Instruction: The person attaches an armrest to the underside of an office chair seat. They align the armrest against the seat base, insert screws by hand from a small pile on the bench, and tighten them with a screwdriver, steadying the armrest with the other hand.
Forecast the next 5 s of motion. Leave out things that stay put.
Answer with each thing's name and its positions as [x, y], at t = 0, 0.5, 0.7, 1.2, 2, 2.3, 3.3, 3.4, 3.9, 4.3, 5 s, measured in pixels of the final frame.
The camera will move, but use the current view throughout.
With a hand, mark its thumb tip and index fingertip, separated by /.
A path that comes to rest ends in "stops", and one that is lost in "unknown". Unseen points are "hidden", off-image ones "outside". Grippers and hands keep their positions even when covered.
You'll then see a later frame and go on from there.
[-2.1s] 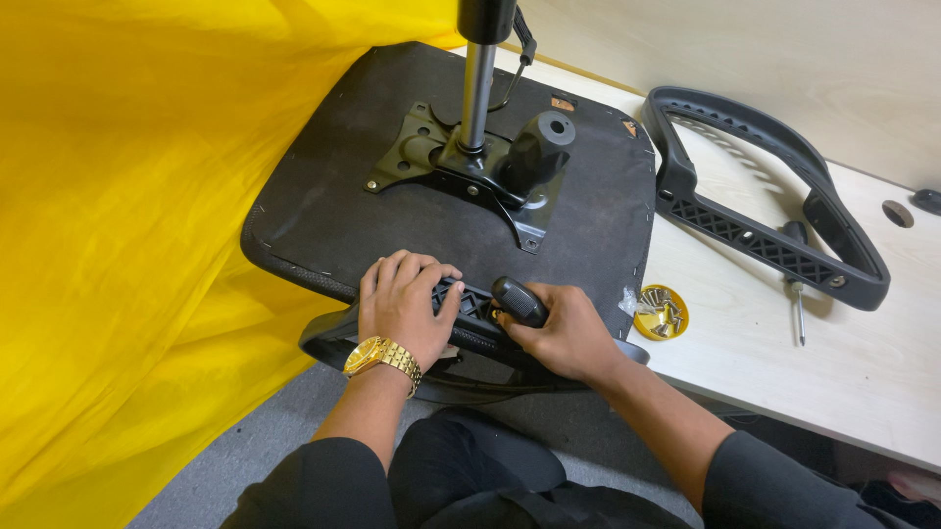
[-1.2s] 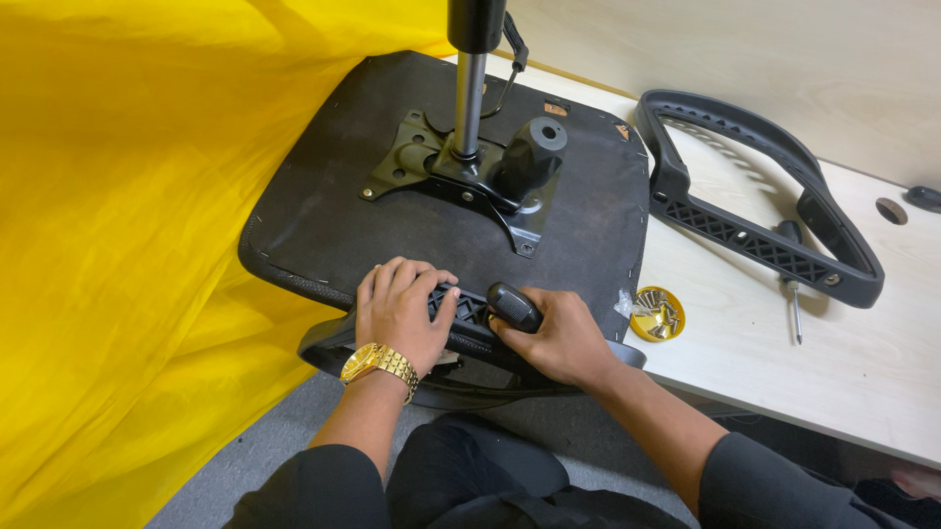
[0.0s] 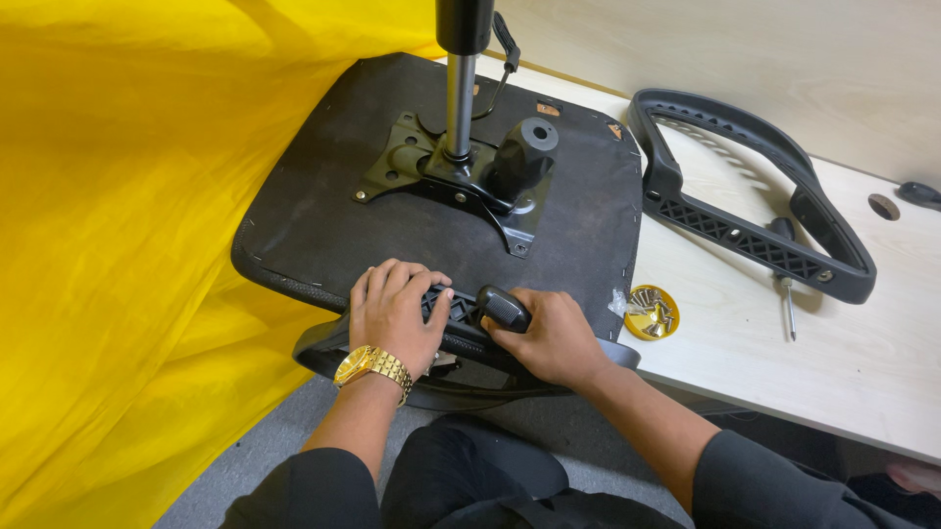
left hand: [450, 296]/[444, 285] [448, 295]/[444, 286] [448, 295]/[444, 287] [447, 298]/[443, 285] [464, 347]/[446, 283] stops

